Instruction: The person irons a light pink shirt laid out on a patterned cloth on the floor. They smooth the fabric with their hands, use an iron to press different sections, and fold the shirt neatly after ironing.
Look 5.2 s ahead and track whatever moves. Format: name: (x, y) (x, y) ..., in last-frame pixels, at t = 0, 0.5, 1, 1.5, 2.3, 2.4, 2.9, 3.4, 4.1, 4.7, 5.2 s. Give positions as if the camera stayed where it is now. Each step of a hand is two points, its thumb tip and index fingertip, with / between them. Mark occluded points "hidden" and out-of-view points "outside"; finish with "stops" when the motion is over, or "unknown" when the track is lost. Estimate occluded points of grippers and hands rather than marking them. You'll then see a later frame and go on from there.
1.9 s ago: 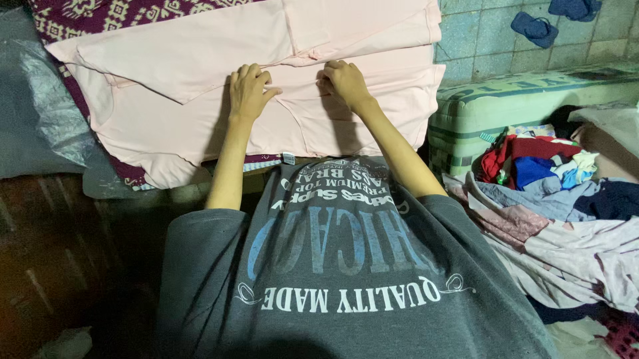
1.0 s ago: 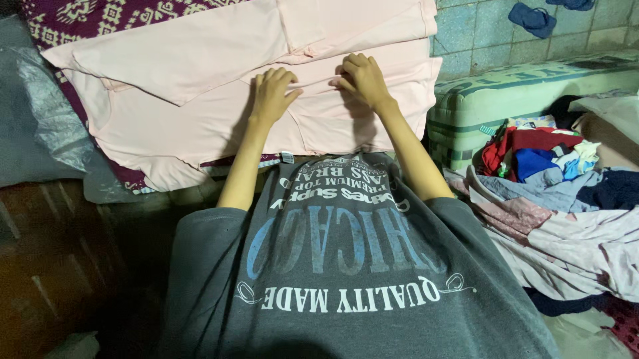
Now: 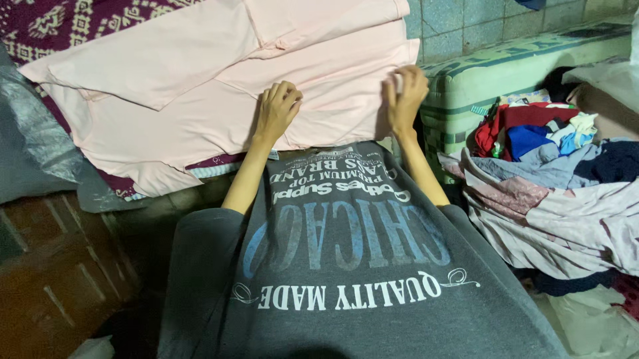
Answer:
left hand: (301, 105)/(299, 98) (308, 118)/(305, 111) (307, 116)/(303, 111) (306, 117)/(302, 112) (297, 107)/(286, 105) (298, 109)/(287, 106) (344, 128)/(350, 100) (348, 118)/(349, 106) (313, 109)/(304, 106) (302, 104)/(297, 99) (331, 106)/(324, 100)
right hand: (387, 80)/(397, 71) (393, 101)/(400, 97) (395, 108)/(399, 106) (394, 108)/(391, 100) (390, 95)/(397, 93) (401, 84)/(402, 84) (392, 86)/(394, 86) (377, 101)/(388, 86) (340, 106)/(346, 100) (345, 101)/(352, 95) (396, 113)/(395, 112)

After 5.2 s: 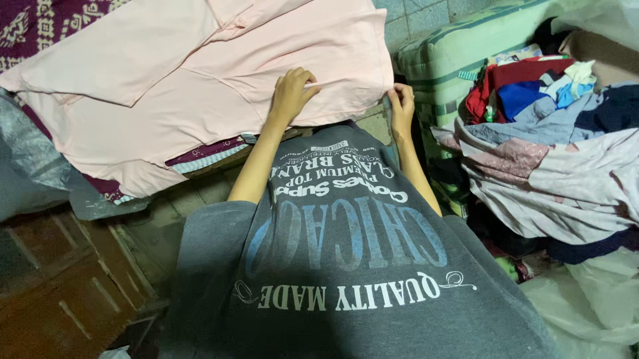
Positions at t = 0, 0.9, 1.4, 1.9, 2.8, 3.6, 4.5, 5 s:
left hand: (320, 89)/(312, 84) (322, 91)/(315, 88) (323, 92)/(316, 89) (323, 92)/(316, 89) (324, 90)/(316, 88) (318, 83)/(311, 79) (308, 111)/(304, 79) (264, 106)/(243, 82)
right hand: (391, 90)/(390, 88) (346, 111)/(346, 101) (379, 99)/(383, 108) (380, 107)/(392, 101) (383, 89)/(399, 72) (382, 68)/(384, 64) (333, 86)/(360, 49) (333, 81)/(350, 51)

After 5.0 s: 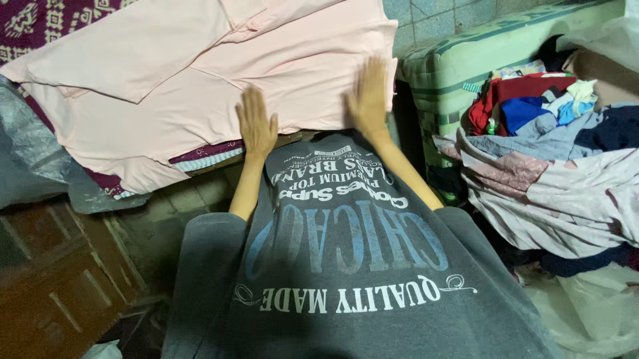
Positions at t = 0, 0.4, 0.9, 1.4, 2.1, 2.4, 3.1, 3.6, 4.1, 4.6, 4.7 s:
light pink shirt: (214, 66) (215, 68) (224, 66) (223, 68) (233, 73) (234, 72) (235, 69) (234, 71) stops
left hand: (276, 112)/(256, 87) (288, 117)/(264, 79) (311, 123)/(305, 90) (304, 98)/(297, 71) (305, 86)/(303, 82) (307, 87)/(305, 84) (304, 83)/(303, 81) (282, 93)/(270, 87) (270, 93)/(264, 88) (273, 86)/(260, 84) (271, 84)/(260, 82)
right hand: (345, 90)/(364, 62) (325, 118)/(333, 82) (320, 107)/(327, 75) (403, 63)/(405, 52) (408, 51)/(405, 53) (401, 54)/(400, 55) (401, 66)/(399, 53) (398, 59)/(400, 56) (393, 59)/(399, 52) (392, 56)/(398, 53) (394, 53)/(400, 51)

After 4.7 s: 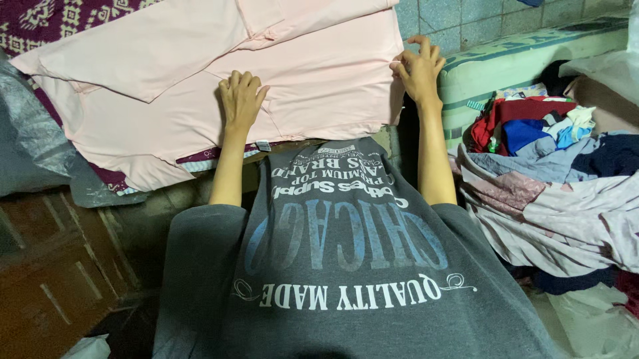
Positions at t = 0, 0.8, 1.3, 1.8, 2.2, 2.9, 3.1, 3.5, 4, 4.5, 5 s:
left hand: (269, 88)/(257, 85) (314, 117)/(317, 86) (341, 110)/(348, 85) (354, 100)/(353, 92) (355, 100)/(354, 95) (351, 97)/(352, 90) (346, 101)/(356, 81) (349, 120)/(353, 83) (315, 81)/(310, 53) (317, 73)/(311, 67) (315, 71)/(311, 65)
right hand: (392, 66)/(398, 64) (394, 65)/(398, 65) (415, 68)/(415, 72) (397, 95)/(405, 79) (403, 91)/(405, 88) (398, 84)/(409, 85) (411, 75)/(423, 67) (352, 104)/(374, 72) (400, 47)/(398, 49) (398, 50)/(404, 36) (401, 52)/(398, 46)

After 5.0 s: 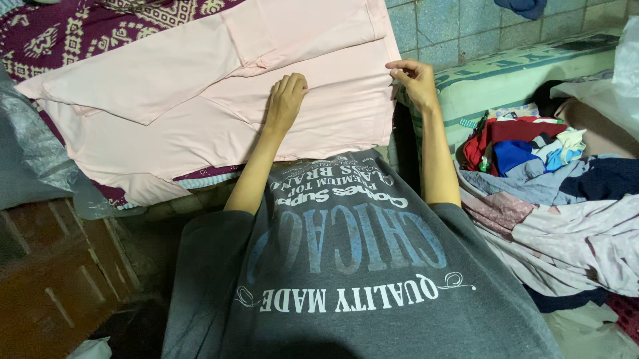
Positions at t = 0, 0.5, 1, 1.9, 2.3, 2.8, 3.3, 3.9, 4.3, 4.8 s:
light pink shirt: (224, 92) (223, 91) (222, 91) (222, 91) (223, 93) (221, 91) (223, 92) (227, 95) (231, 96) (229, 109)
left hand: (309, 91)/(305, 86) (309, 85)/(303, 82) (309, 86)/(304, 81) (309, 83)/(304, 79) (310, 84)/(304, 79) (333, 117)/(334, 86) (315, 116)/(309, 84) (268, 106)/(243, 84) (273, 118)/(249, 96) (210, 150)/(184, 143)
right hand: (391, 72)/(388, 66) (387, 69)/(386, 61) (387, 69)/(387, 63) (384, 63)/(386, 63) (385, 64)/(386, 62) (337, 102)/(340, 76) (346, 89)/(366, 59) (377, 65)/(398, 42) (335, 107)/(341, 79) (352, 94)/(363, 69)

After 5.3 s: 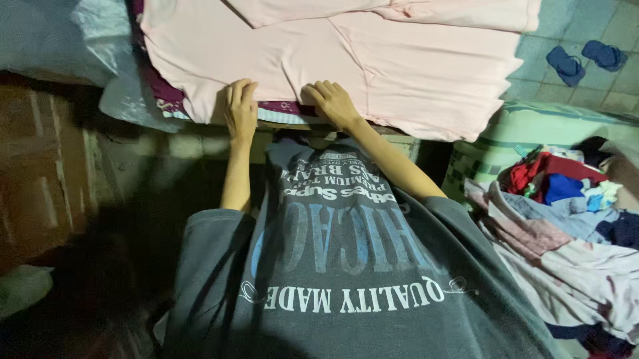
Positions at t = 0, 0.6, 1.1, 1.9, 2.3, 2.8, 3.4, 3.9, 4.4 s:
light pink shirt: (329, 52) (327, 51) (327, 46) (321, 38) (313, 18) stops
left hand: (249, 99)/(254, 83) (221, 87)/(213, 74) (182, 60)/(187, 67) (182, 52)/(164, 39) (279, 62)/(276, 38) (328, 29)/(325, 4) (341, 14)/outside (339, 17)/(340, 0) (323, 52)/(323, 25)
right hand: (318, 106)/(306, 85) (297, 108)/(287, 92) (263, 106)/(244, 80) (271, 108)/(255, 87) (290, 96)/(290, 91) outside outside outside outside

